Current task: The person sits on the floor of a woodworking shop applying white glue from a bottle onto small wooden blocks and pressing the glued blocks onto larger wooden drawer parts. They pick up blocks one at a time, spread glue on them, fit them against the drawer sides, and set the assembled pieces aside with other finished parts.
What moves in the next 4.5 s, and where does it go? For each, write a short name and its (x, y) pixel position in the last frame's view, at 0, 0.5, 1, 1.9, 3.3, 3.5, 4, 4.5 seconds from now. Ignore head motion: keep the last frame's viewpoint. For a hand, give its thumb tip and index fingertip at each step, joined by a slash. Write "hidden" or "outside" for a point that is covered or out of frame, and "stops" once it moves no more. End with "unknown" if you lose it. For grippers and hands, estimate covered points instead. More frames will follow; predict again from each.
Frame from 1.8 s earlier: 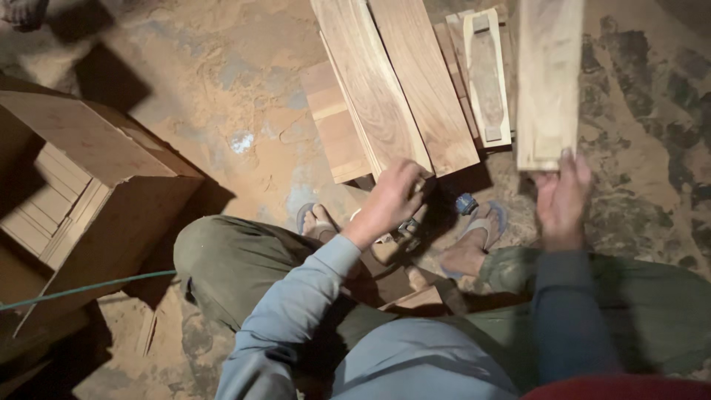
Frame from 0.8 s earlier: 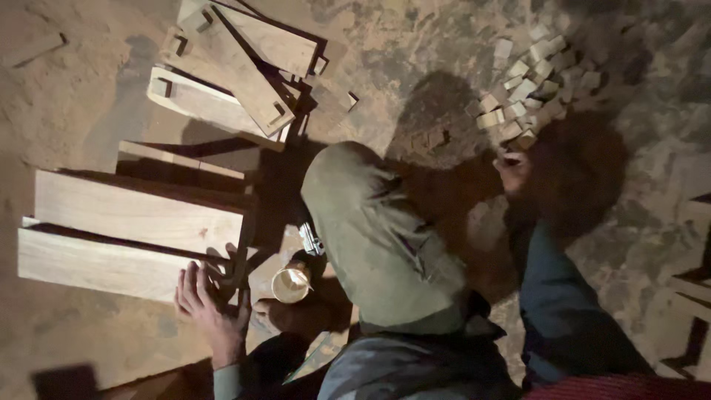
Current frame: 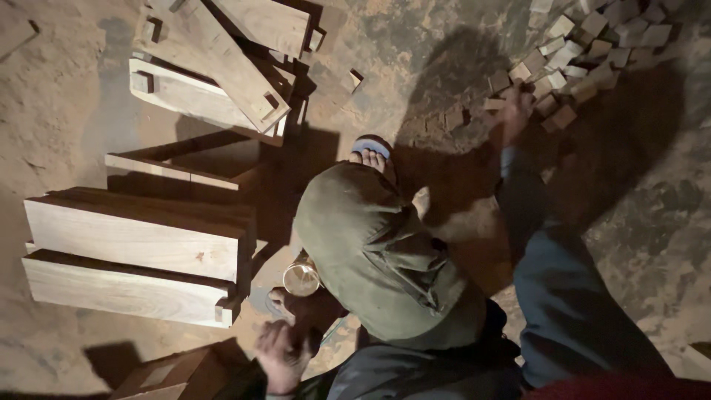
small square wooden block: hidden (494, 93) (228, 293) (250, 313) (245, 350) (231, 389) outside outside
small square wooden block: hidden (504, 75) (426, 148) (258, 306) (255, 343) (239, 385) outside hidden
left hand: (306, 334)/(292, 328) (309, 313)/(300, 303) (227, 328)/(227, 293) (257, 309)/(255, 291) (219, 368)/(235, 334) outside/(218, 378) outside/(106, 390) outside/(108, 388)
right hand: (504, 75)/(510, 69) (486, 69)/(497, 61) (260, 289)/(236, 272) (248, 312)/(239, 315) (269, 340)/(239, 340) (257, 375)/(226, 366) (323, 279)/(316, 266) (332, 262)/(329, 252)

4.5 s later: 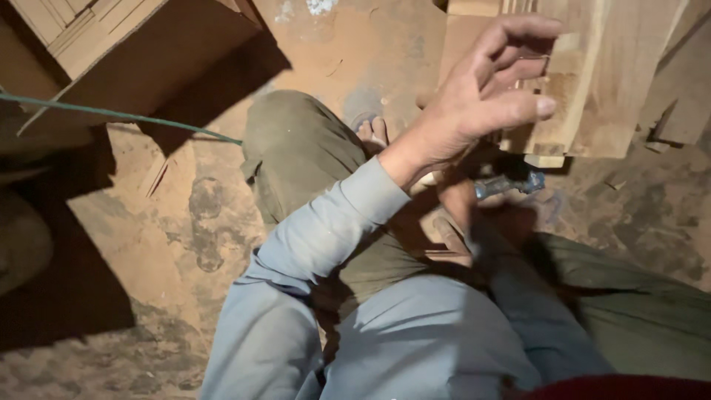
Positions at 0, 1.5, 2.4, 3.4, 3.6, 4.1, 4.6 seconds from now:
small square wooden block: (544, 87) (540, 168) (536, 182) (535, 188) (544, 192) (542, 197) (538, 202)
small square wooden block: hidden (592, 163) (586, 203) (585, 207) (588, 214) stops
flat wooden glue spreader: hidden (594, 200) (600, 216) (659, 232) (634, 217) (596, 219) outside
left hand: (543, 113)/(544, 37) (518, 182)/(589, 120) (514, 193)/(598, 123) (508, 200)/(594, 114) (516, 208)/(605, 117) (522, 215)/(606, 126) (513, 220)/(612, 104)
right hand: (434, 185)/(441, 178) (622, 243)/(635, 223) (625, 245)/(642, 238) (675, 248)/(700, 246) (649, 239)/(677, 232) (619, 231)/(640, 229) outside

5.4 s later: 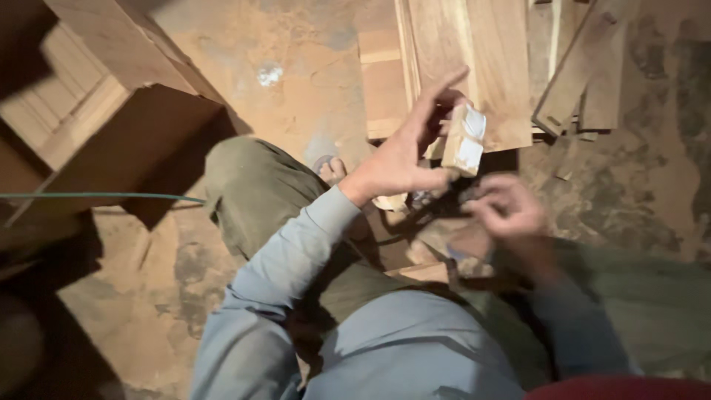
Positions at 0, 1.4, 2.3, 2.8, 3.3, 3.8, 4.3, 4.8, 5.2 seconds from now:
small square wooden block: (464, 156) (508, 113) (508, 121) (495, 118) (463, 124) (459, 128) (461, 134) stops
small square wooden block: (470, 123) (508, 94) stops
left hand: (449, 179)/(459, 76) (444, 173)/(452, 121) (455, 173)/(457, 116) (456, 175)/(458, 113) (455, 176)/(447, 108) (453, 172)/(450, 119) (455, 171)/(449, 120) (450, 175)/(452, 123) (445, 178)/(446, 127)
right hand: (468, 208)/(478, 182) (506, 141)/(488, 119) (481, 133)/(531, 101) (501, 134)/(530, 103) (461, 126)/(475, 122) (451, 132)/(465, 123) (460, 138)/(461, 122) (463, 139)/(476, 120) (498, 179)/(499, 182)

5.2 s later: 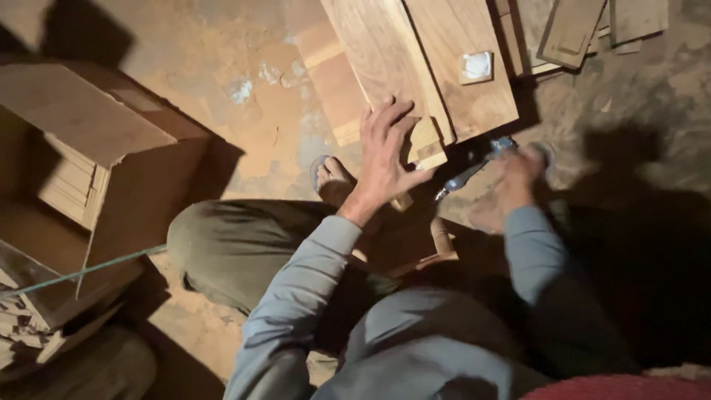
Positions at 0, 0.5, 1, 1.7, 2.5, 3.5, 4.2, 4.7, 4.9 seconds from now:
narrow wooden spacer block: (431, 157) (431, 157) (431, 157) (431, 157) (431, 157) hidden (425, 132) outside outside
blue pneumatic nail gun: (478, 164) (485, 165) (562, 193) (383, 202) (353, 243) (499, 180) (428, 174) stops
left hand: (431, 170)/(414, 117) (434, 171)/(416, 120) (448, 163)/(428, 106) (456, 156)/(435, 102) (453, 157)/(431, 105) (428, 153)/(448, 130) (451, 138)/(442, 113) outside outside
right hand: (512, 135)/(514, 137) (479, 142)/(491, 141) (603, 164)/(589, 167) (482, 154)/(482, 124) (481, 169)/(473, 135) (517, 129)/(507, 130) (498, 131)/(504, 133) outside outside

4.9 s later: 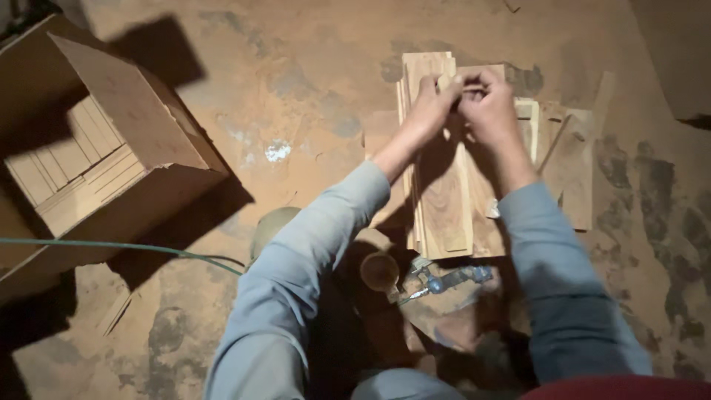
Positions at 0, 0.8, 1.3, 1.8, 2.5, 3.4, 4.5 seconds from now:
small square wooden block: (493, 208) (493, 208) (493, 208) (493, 208) (494, 168) (443, 96) (442, 97)
left hand: (455, 78)/(446, 76) (433, 110)/(423, 72) (429, 113)/(434, 68) (427, 109)/(431, 68) (432, 108)/(438, 66) (440, 109)/(444, 64) (431, 111)/(438, 69)
right hand: (454, 90)/(456, 78) (447, 76)/(434, 72) (446, 79)/(446, 69) (529, 184)/(545, 169) (491, 184)/(523, 165) (445, 93)/(465, 87) (446, 112)/(451, 99)

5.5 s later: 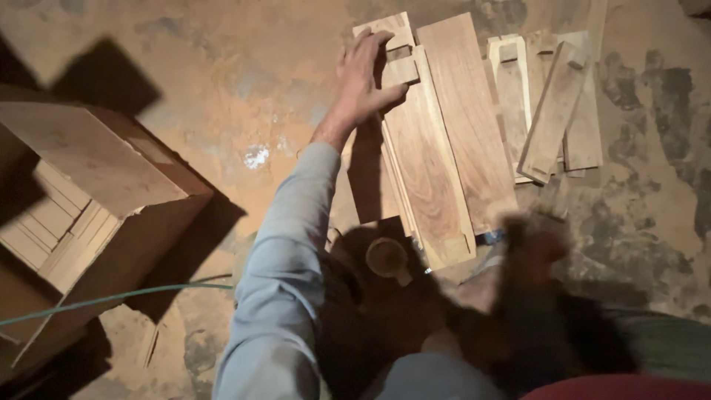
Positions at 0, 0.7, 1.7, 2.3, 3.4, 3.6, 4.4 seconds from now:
blue pneumatic nail gun: (484, 239) (487, 260) (464, 70) (467, 74) (509, 100) (644, 181) (476, 252)
left hand: (402, 90)/(386, 35) (400, 88)/(384, 34) (421, 83)/(406, 29) (423, 82)/(407, 28) (421, 86)/(406, 33) (418, 85)/(405, 31) (396, 98)/(409, 57)
right hand: (526, 209)/(531, 208) (510, 240)/(503, 236) (456, 59)/(477, 12) (459, 70)/(474, 22) (509, 107)/(530, 82) (651, 184)/(665, 174) (478, 236)/(478, 239)

